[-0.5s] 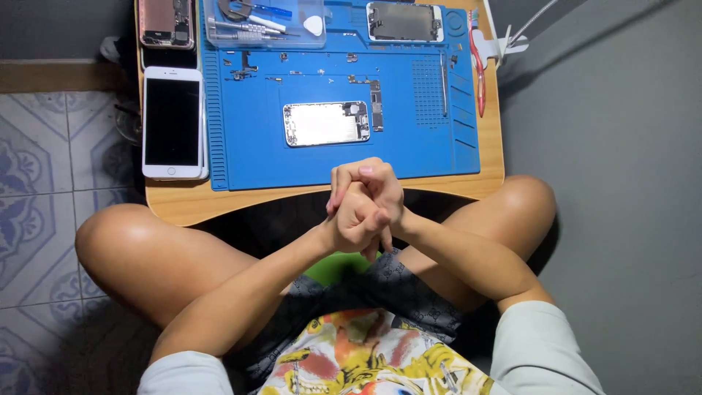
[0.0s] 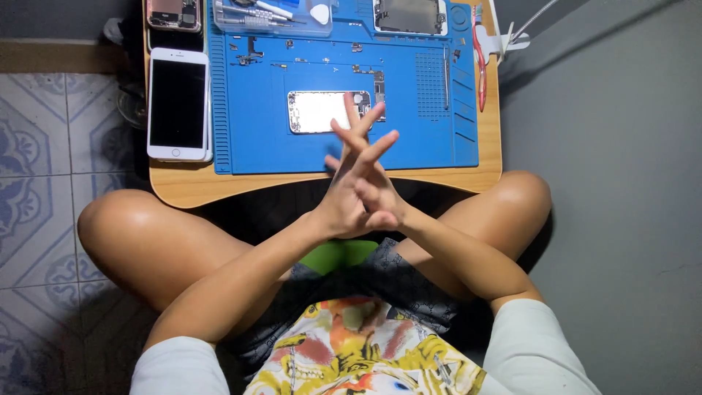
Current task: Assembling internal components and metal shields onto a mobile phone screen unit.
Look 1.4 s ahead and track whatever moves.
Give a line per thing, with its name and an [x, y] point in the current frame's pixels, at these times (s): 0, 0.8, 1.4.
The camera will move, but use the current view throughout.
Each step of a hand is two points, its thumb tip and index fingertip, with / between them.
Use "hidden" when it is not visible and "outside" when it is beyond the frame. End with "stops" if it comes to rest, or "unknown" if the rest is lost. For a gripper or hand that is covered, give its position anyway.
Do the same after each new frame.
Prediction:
left hand: [395, 219]/[393, 137] [344, 197]/[323, 222] [342, 193]/[377, 191]
right hand: [361, 189]/[336, 116] [268, 282]/[226, 239] [350, 246]/[313, 248]

